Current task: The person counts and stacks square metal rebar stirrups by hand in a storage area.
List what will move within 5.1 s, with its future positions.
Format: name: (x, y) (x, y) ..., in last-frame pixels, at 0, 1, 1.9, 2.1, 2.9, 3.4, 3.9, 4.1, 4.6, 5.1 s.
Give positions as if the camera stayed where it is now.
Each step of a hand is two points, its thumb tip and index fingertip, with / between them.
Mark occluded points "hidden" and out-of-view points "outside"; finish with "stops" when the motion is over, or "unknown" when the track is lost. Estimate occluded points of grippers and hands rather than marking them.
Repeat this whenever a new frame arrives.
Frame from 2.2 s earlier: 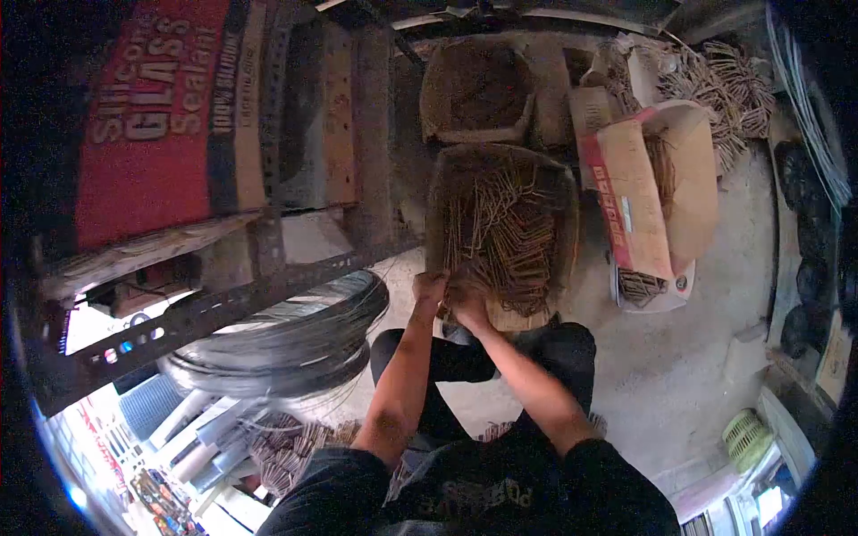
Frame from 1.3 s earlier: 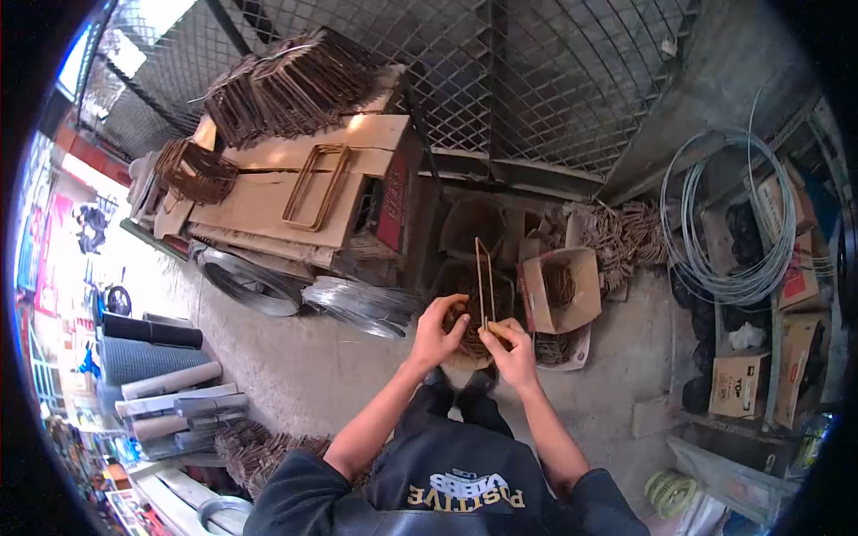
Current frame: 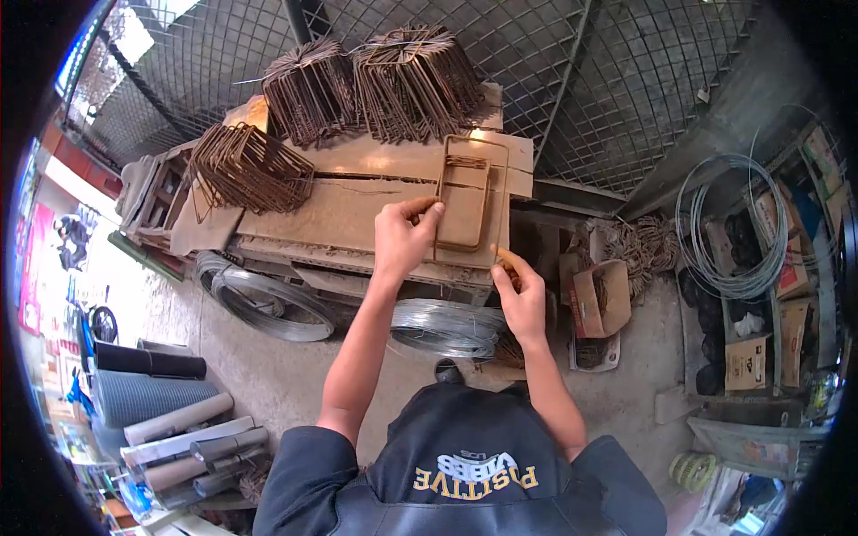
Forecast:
left hand: (437, 206)/(432, 202) (433, 191)/(431, 190) (433, 195)/(430, 194) (434, 193)/(430, 191) (471, 259)/(463, 249) (544, 330)/(541, 322) (524, 364)/(521, 363) (503, 364)/(503, 365) (483, 333)/(481, 335) (481, 329)/(479, 330)
right hand: (493, 268)/(495, 252) (476, 244)/(485, 235) (473, 251)/(474, 242) (473, 249)/(475, 241) (566, 311)/(566, 300) (602, 341)/(600, 333) (560, 350)/(557, 345) (532, 352)/(529, 347) (478, 353)/(475, 348) (485, 350)/(479, 345)

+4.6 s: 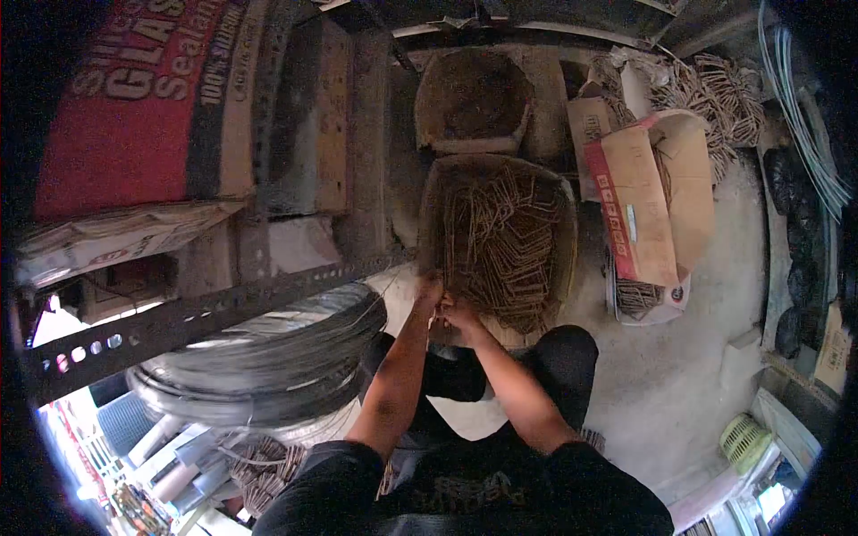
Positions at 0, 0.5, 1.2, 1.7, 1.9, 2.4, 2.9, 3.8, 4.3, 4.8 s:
rusty rectangular rebar stirrup: hidden (442, 273) (509, 270) hidden hidden hidden hidden hidden hidden hidden
left hand: (439, 269)/(441, 269) (439, 259)/(438, 260) (554, 437)/(551, 391) unknown
right hand: (438, 301)/(435, 292) (440, 302)/(432, 291) (586, 375)/(590, 337) unknown

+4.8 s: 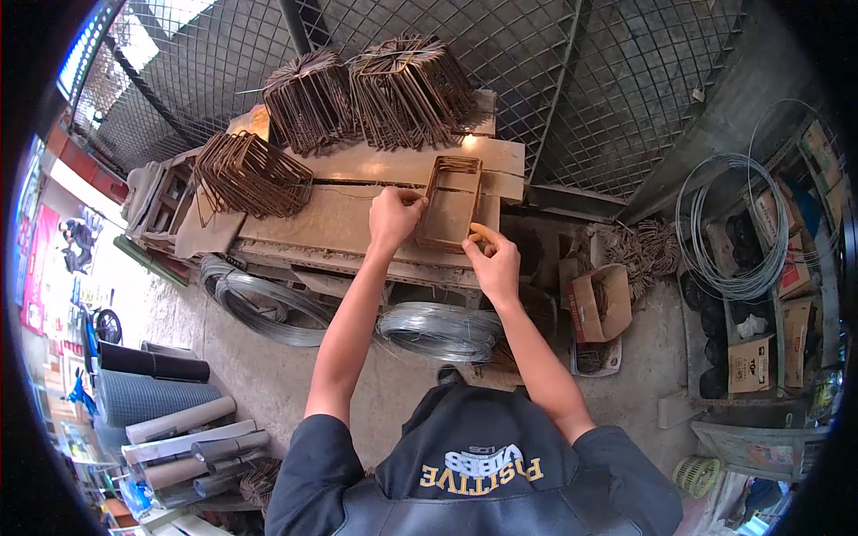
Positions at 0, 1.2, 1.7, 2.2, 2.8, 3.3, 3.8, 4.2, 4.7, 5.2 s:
rusty rectangular rebar stirrup: hidden hidden hidden hidden hidden (501, 334) (584, 327) (592, 317) (541, 314) (457, 229)
left hand: (423, 200)/(417, 197) (519, 322)/(516, 306) (529, 368)/(529, 361) (501, 358)/(500, 356) (489, 333)/(483, 332) (507, 329)/(505, 329) (582, 338)/(579, 333) (576, 341)/(578, 329) (503, 326)/(526, 310) (430, 212)/(422, 198)
right hand: (466, 243)/(474, 226) (602, 330)/(601, 322) (567, 365)/(566, 358) (524, 361)/(522, 356) (479, 351)/(475, 348) (499, 350)/(495, 348) (570, 344)/(567, 340) (615, 316)/(600, 326) (582, 329)/(573, 327) (490, 253)/(485, 253)

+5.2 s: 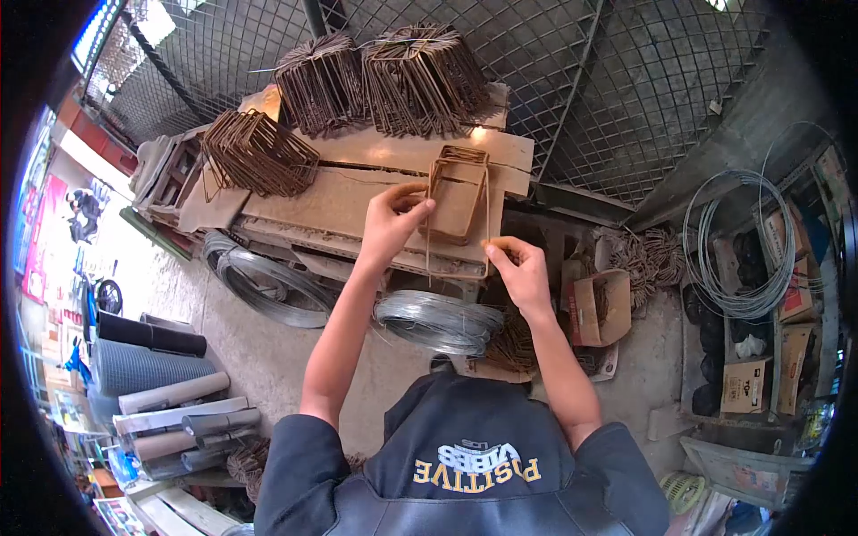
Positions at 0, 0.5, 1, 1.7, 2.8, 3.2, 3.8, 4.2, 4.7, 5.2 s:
rusty rectangular rebar stirrup: (457, 220) (454, 187) stops
left hand: (430, 200)/(424, 186) (433, 167)/(430, 158) (431, 170)/(429, 161) (422, 218)/(413, 215) (449, 239)/(447, 227) (467, 254)/(462, 228) (526, 354)/(526, 347) (483, 348)/(482, 352) (482, 337)/(476, 333) (495, 343)/(495, 343)
right hand: (488, 247)/(483, 246) (473, 205)/(476, 209) (470, 210)/(476, 212) (497, 260)/(505, 248) (623, 339)/(622, 330) (601, 343)/(601, 336) (543, 351)/(543, 348) (501, 349)/(499, 344) (484, 337)/(482, 337) (502, 343)/(500, 342)

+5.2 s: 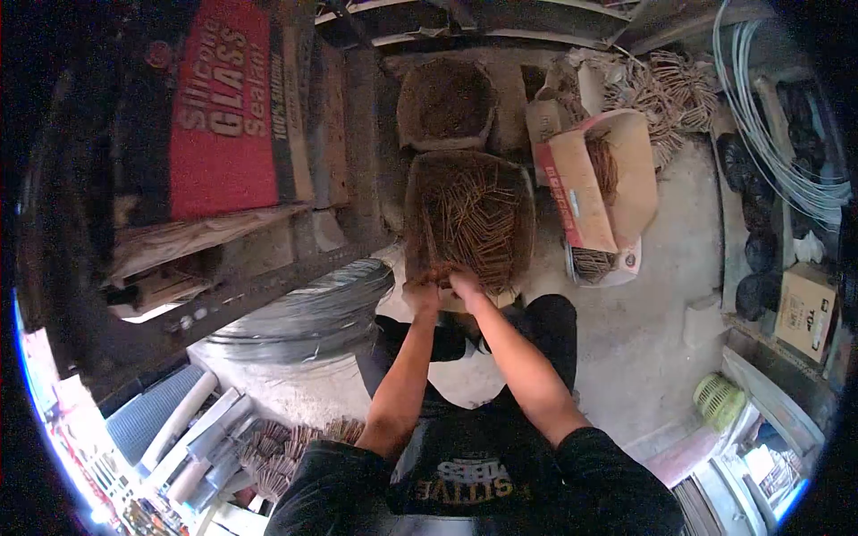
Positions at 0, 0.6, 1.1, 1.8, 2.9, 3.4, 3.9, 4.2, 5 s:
rusty rectangular rebar stirrup: (437, 248) (487, 245) (330, 479) hidden hidden hidden hidden hidden hidden
left hand: (430, 276)/(431, 275) (464, 357)/(460, 336) outside unknown
right hand: (444, 272)/(443, 265) (502, 292)/(486, 279) (558, 497)/(489, 401) unknown

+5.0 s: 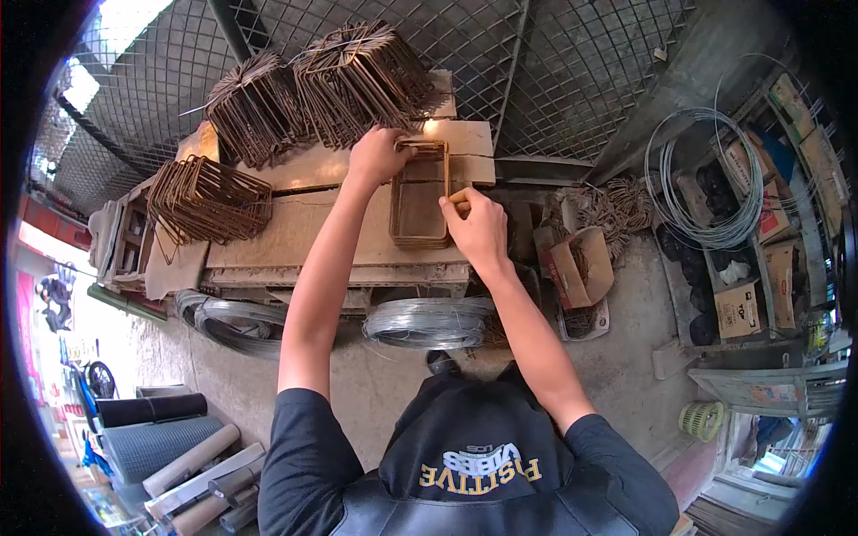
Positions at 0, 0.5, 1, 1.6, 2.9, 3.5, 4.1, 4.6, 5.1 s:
rusty rectangular rebar stirrup: hidden hidden hidden hidden (539, 296) (579, 290) (484, 288) (428, 291) (412, 216)
left hand: (411, 154)/(402, 139) (426, 233)/(420, 219) (548, 310)/(546, 303) (499, 348)/(498, 347) (532, 322)/(530, 319) (555, 342)/(559, 333) (501, 351)/(507, 346) (431, 364)/(470, 351) (409, 284)/(399, 261)
right hand: (445, 202)/(456, 208) (530, 251)/(528, 253) (573, 307)/(570, 306) (527, 337)/(525, 336) (565, 309)/(558, 315) (583, 286)/(582, 265) (487, 304)/(490, 272) (454, 282)/(449, 273) (463, 260)/(459, 249)

